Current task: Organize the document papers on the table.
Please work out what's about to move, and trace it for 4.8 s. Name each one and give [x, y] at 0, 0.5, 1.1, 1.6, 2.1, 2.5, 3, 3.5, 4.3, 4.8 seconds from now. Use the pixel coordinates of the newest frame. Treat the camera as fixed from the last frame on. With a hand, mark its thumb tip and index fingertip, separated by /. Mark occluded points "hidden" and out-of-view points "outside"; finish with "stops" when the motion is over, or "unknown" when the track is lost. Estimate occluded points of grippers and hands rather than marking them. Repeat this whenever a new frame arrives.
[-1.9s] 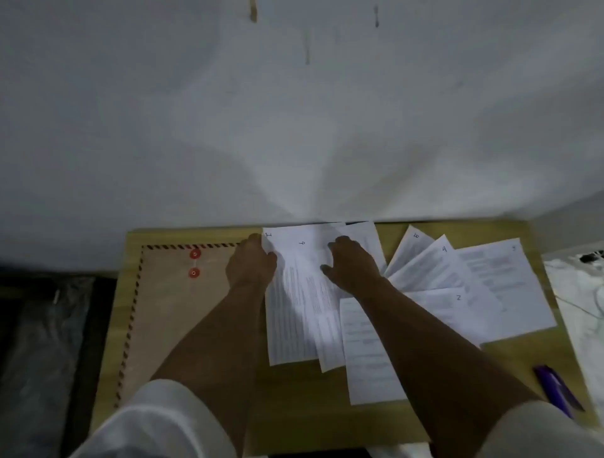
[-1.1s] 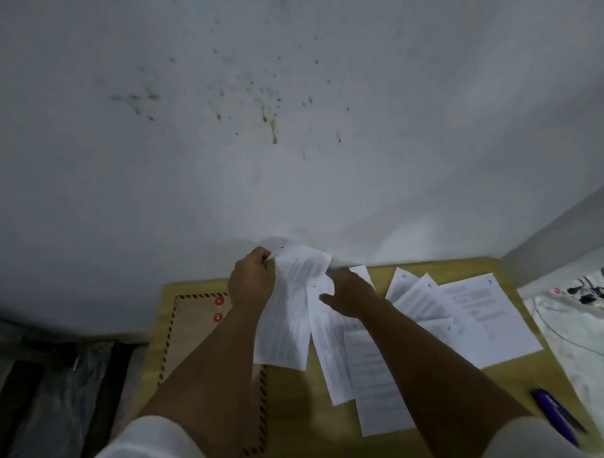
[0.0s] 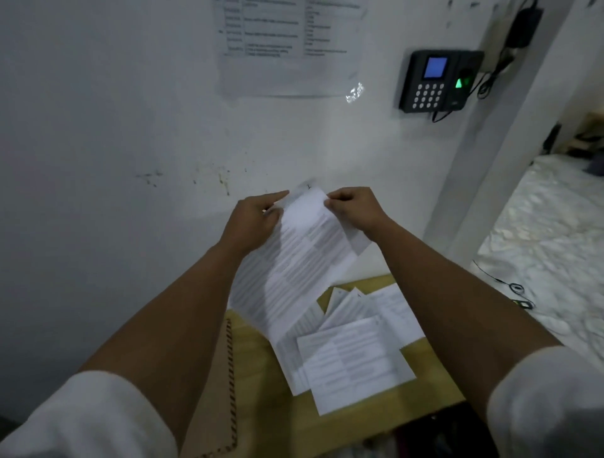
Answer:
printed sheet numbered 1: [291, 263] [343, 306] [339, 334] [325, 340] [304, 309] [290, 279] [280, 262] [280, 251] [285, 237] [323, 274]
printed sheet numbered 2: [354, 364] [354, 364] [371, 370] [367, 366] [364, 296] [335, 234] [282, 258] hidden hidden hidden
left hand: [278, 211]/[285, 193] [321, 257]/[328, 244] [320, 291]/[324, 283] [305, 295]/[310, 285] [281, 255]/[290, 239] [269, 214]/[281, 195] [257, 192]/[256, 169] [254, 177]/[254, 186] [263, 178]/[263, 157] [298, 214]/[315, 192]
right hand: [326, 204]/[326, 202] [369, 257]/[367, 256] [373, 325]/[377, 312] [381, 321]/[385, 323] [370, 240]/[364, 237] [334, 185]/[330, 184] [307, 165]/[297, 168] [295, 167]/[298, 161] [310, 159]/[310, 145] [351, 201]/[351, 192]

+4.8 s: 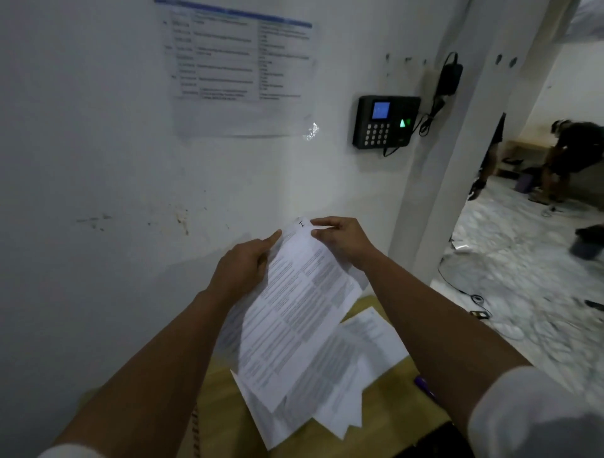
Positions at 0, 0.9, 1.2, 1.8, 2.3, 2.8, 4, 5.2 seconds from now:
printed sheet numbered 1: [291, 314] [315, 351] [328, 346] [322, 346] [304, 318] [269, 290] [256, 274] [268, 347]
printed sheet numbered 3: [376, 345] [371, 345] [372, 347] [378, 332] [376, 260] [317, 220] [256, 272] hidden
left hand: [262, 253]/[278, 229] [300, 311]/[305, 299] [311, 310]/[317, 297] [306, 305]/[314, 291] [284, 266]/[299, 246] [237, 221]/[254, 191] [225, 211]/[212, 209] [253, 311]/[262, 294]
right hand: [314, 236]/[313, 227] [374, 322]/[382, 314] [375, 326]/[385, 315] [390, 301]/[386, 294] [388, 226]/[382, 217] [320, 187]/[316, 182] [288, 201]/[286, 189] [324, 308]/[325, 304]

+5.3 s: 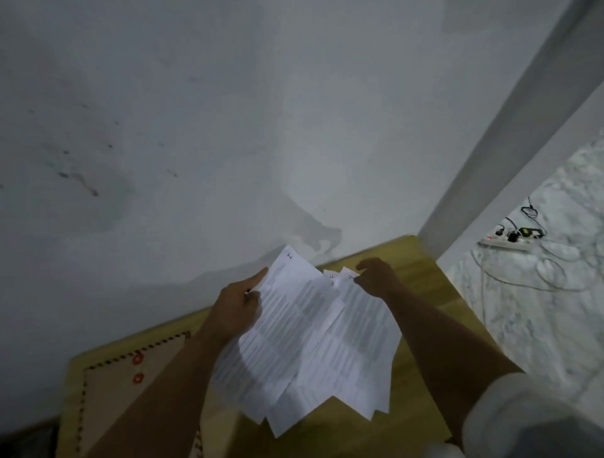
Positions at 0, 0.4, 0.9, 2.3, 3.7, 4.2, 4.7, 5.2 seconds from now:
printed sheet numbered 1: [272, 330] [285, 319] [281, 316] [197, 374] [299, 337] [282, 317] [284, 316] [265, 339]
printed sheet numbered 5: [377, 373] [377, 373] [377, 373] [377, 373] [377, 373] [348, 335] [350, 336] [372, 330]
left hand: [252, 292]/[265, 267] [268, 284]/[278, 262] [267, 282]/[277, 260] [94, 255]/[85, 253] [247, 260]/[263, 225] [266, 283]/[277, 266] [265, 282]/[275, 265] [256, 292]/[258, 268]
right hand: [355, 281]/[358, 270] [342, 286]/[353, 267] [370, 274]/[362, 266] [225, 141]/[206, 130] [343, 239]/[339, 216] [353, 286]/[361, 265] [350, 289]/[354, 266] [392, 266]/[383, 254]

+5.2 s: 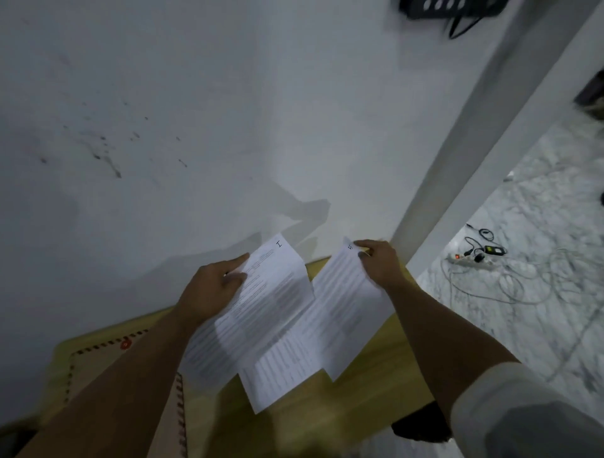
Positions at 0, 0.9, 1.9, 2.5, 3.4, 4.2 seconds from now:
printed sheet numbered 1: [250, 314] [207, 313] [209, 271] [225, 322] [203, 372] [191, 391]
printed sheet numbered 5: [344, 310] [219, 329] hidden hidden hidden hidden
printed sheet with a corner mark: [281, 364] [281, 364] [281, 364] [281, 364] [273, 339] [261, 365]
left hand: [244, 272]/[247, 253] [150, 195]/[163, 181] [121, 195]/[112, 151] [179, 271]/[187, 228] [166, 344]/[171, 316] [156, 356]/[163, 322]
right hand: [364, 257]/[356, 247] [288, 143]/[274, 150] [250, 159]/[250, 110] [251, 238]/[247, 221] [261, 306]/[260, 289] [265, 320]/[266, 299]

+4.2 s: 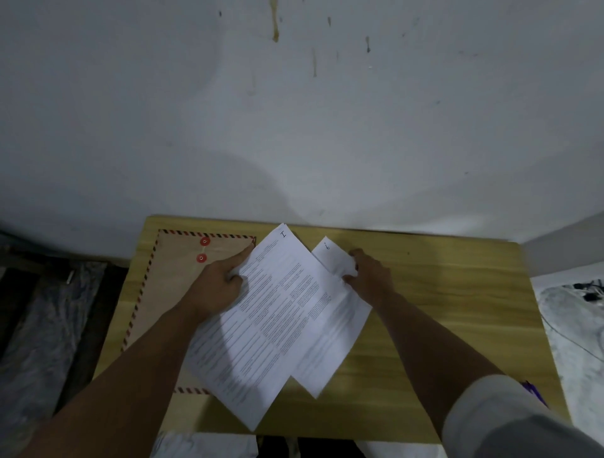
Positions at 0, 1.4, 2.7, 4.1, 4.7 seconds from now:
printed sheet numbered 1: [260, 323] [370, 324] [357, 272] [444, 292] [453, 295]
left hand: [235, 273]/[249, 241] [335, 92]/[308, 147] [248, 19]/[239, 95] [398, 293]/[406, 278] [411, 276]/[415, 275]
right hand: [344, 278]/[350, 255] outside unknown

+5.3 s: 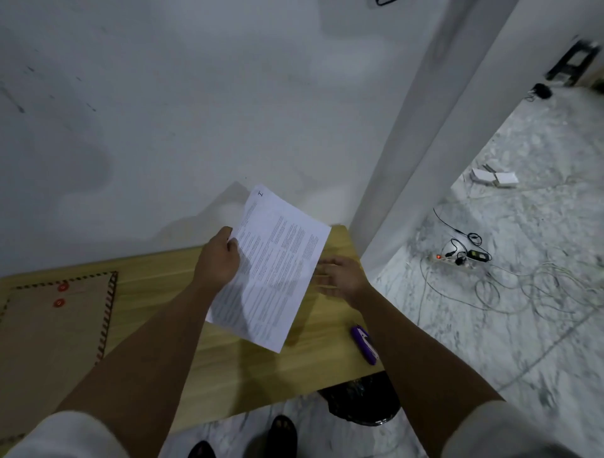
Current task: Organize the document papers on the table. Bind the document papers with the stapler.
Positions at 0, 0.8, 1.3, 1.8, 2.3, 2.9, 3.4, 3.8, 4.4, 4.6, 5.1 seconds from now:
printed sheet numbered 1: [269, 269] [239, 318] [235, 277] [233, 281] [251, 287] [242, 289] [254, 288] [261, 285] [264, 292] [259, 290] [252, 286]
purple stapler: [364, 345] [346, 330] [336, 216] [346, 200] [346, 204] [349, 203] [359, 218] [364, 216] [363, 218] [358, 215] [353, 213]
left hand: [231, 239]/[234, 248] [217, 277]/[218, 285] [222, 225]/[242, 199] [225, 215]/[252, 187] [240, 211]/[268, 183] [257, 209]/[275, 182] [264, 203]/[283, 191] [264, 202]/[282, 190] [267, 209]/[284, 198] [262, 209]/[279, 198] [252, 204]/[272, 192]
right hand: [318, 271]/[315, 267] [338, 329]/[346, 331] [340, 211]/[327, 220] [333, 189]/[322, 193] [329, 188]/[326, 195] [336, 190]/[335, 202] [340, 210]/[334, 204] [350, 209]/[340, 205] [344, 213]/[334, 206] [341, 215]/[336, 201] [338, 224]/[337, 198]

